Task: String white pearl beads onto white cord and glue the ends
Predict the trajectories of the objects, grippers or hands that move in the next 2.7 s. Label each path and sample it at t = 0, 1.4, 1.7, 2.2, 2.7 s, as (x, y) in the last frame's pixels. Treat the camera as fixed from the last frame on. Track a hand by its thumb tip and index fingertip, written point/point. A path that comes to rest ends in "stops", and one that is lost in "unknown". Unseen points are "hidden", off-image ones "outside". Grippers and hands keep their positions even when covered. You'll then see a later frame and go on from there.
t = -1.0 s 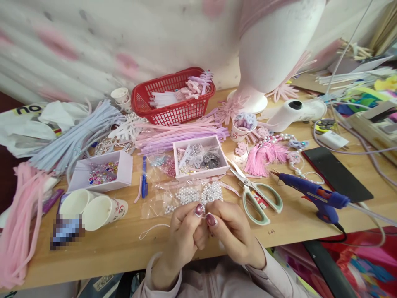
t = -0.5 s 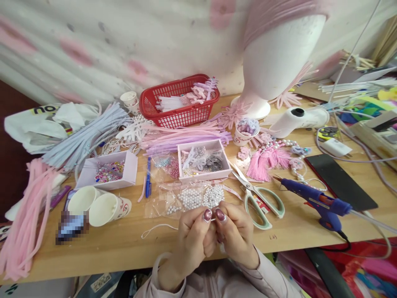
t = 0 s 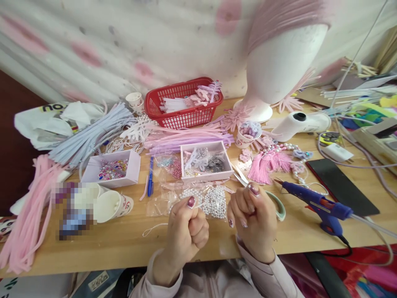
white cord: (165, 223) (173, 227) (182, 229) (192, 232) (190, 242)
left hand: (203, 197)/(185, 221) (209, 216)/(214, 235) (218, 216)/(223, 234) (228, 204)/(232, 219) (228, 206)/(232, 222)
right hand: (249, 186)/(251, 211) (219, 210)/(216, 222) (230, 211)/(226, 219) (238, 194)/(227, 198) (244, 197)/(235, 196)

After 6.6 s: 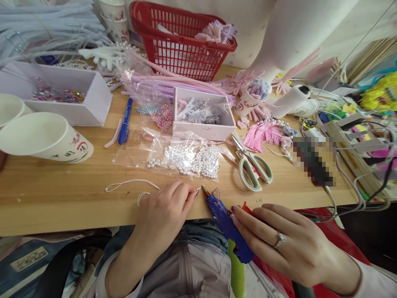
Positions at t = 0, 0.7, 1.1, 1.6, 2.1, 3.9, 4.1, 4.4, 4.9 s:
white cord: (153, 184) (153, 184) (153, 184) (154, 185) (154, 184) (151, 182) (136, 181) (141, 178) (148, 173)
blue hot glue gun: (228, 225) (227, 220) (226, 222) (230, 224) (231, 222) (318, 166) stops
left hand: (195, 190)/(190, 197) (193, 192)/(189, 199) (192, 191)/(189, 198) (193, 191)/(189, 198) (193, 192)/(190, 197) (185, 187)/(185, 192) (179, 177)/(174, 185) (188, 187)/(179, 198) (202, 176)/(192, 195)
right hand: (255, 237)/(240, 231) (255, 233)/(241, 228) (255, 238)/(241, 232) (257, 240)/(243, 232) (261, 236)/(245, 231) (349, 240)/(345, 255) (287, 231)/(277, 238) (230, 208)/(213, 170) (237, 168)/(206, 156)

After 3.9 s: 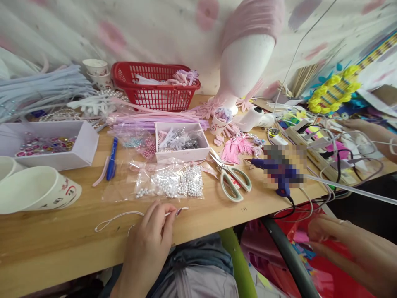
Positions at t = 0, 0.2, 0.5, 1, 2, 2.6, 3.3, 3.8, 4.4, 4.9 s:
white cord: (139, 213) (124, 215) (126, 214) (132, 207) (137, 210) (135, 214) (127, 211) (129, 210) (129, 211) (133, 211)
left hand: (172, 212)/(173, 216) (163, 204)/(161, 212) (165, 214)/(163, 224) (174, 202)/(173, 219) (181, 203)/(179, 223) (176, 209)/(172, 225) (170, 207)/(166, 222) (175, 202)/(172, 218) (175, 200)/(173, 219) (175, 197)/(178, 213)
right hand: (311, 231)/(315, 246) (253, 234)/(252, 243) (200, 224)/(188, 193) (203, 190)/(181, 183) (197, 191)/(195, 202) (230, 175)/(228, 181) (192, 196)/(182, 189) (187, 188)/(185, 194) (188, 188)/(188, 195) (189, 182)/(184, 184)

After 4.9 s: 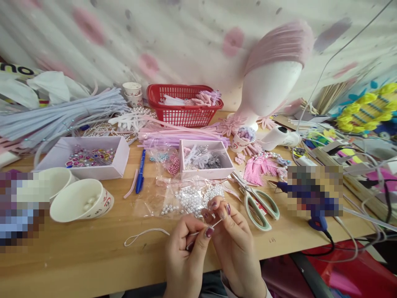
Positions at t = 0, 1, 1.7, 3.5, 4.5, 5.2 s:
white cord: (166, 233) (163, 231) (159, 227) (227, 193) (215, 191) (165, 190)
left hand: (207, 223)/(205, 237) (204, 218)/(201, 233) (191, 222)/(190, 237) (82, 196)/(98, 204) (90, 198)/(95, 210) (146, 181)/(151, 183)
right hand: (223, 210)/(216, 209) (219, 202)/(213, 213) (254, 193)/(259, 219) (240, 147)/(239, 163) (210, 162)/(210, 174) (168, 182)/(174, 214)

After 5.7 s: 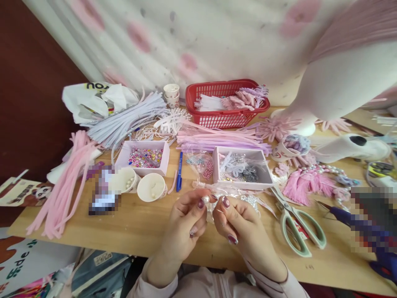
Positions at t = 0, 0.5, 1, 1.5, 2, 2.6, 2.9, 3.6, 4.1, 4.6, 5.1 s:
white cord: (215, 204) (215, 206) (216, 204) (217, 207) (216, 207) (220, 209) (220, 210) (227, 213) stops
white pearl bead: (205, 199) (210, 206) (212, 208) (212, 207) (211, 204) (214, 206) (216, 208) (220, 212) stops
left hand: (206, 202)/(208, 195) (211, 207)/(210, 203) (215, 209)/(213, 206) (214, 208)/(212, 205) (210, 205)/(210, 202) (211, 207)/(213, 203) (213, 208)/(215, 206) (216, 210)/(221, 209) (220, 214)/(223, 212) (220, 211)/(226, 210) (218, 209)/(224, 208)
right hand: (221, 197)/(225, 230) (221, 198)/(225, 224) (223, 199)/(222, 215) (220, 200)/(219, 212) (220, 210)/(215, 204) (227, 212)/(219, 203) (230, 212)/(223, 212) (233, 216)/(225, 211) (233, 216)/(226, 211) (233, 211)/(227, 211) (235, 213)/(230, 212)

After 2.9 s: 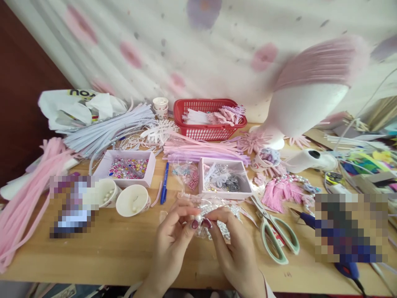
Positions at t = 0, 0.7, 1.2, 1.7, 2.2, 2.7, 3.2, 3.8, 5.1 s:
white cord: (202, 221) (209, 224) (209, 224) (210, 222) stops
white pearl bead: (198, 219) (202, 222) (205, 224) (206, 222) (205, 222) (204, 222) (204, 223) (205, 222) (208, 222)
left hand: (196, 219)/(198, 217) (198, 221)/(204, 220) (202, 225)/(206, 223) (203, 222)/(208, 220) (201, 220)/(207, 218) (200, 223)/(206, 221) (200, 223)/(206, 221) (201, 222)/(207, 220) (204, 224)/(210, 223)
right hand: (212, 223)/(205, 223) (215, 226)/(207, 221) (214, 227)/(208, 221) (215, 221)/(209, 222) (217, 223)/(212, 223) (213, 228)/(209, 213) (214, 225)/(211, 232) (213, 224)/(208, 225) (215, 222)/(212, 232)

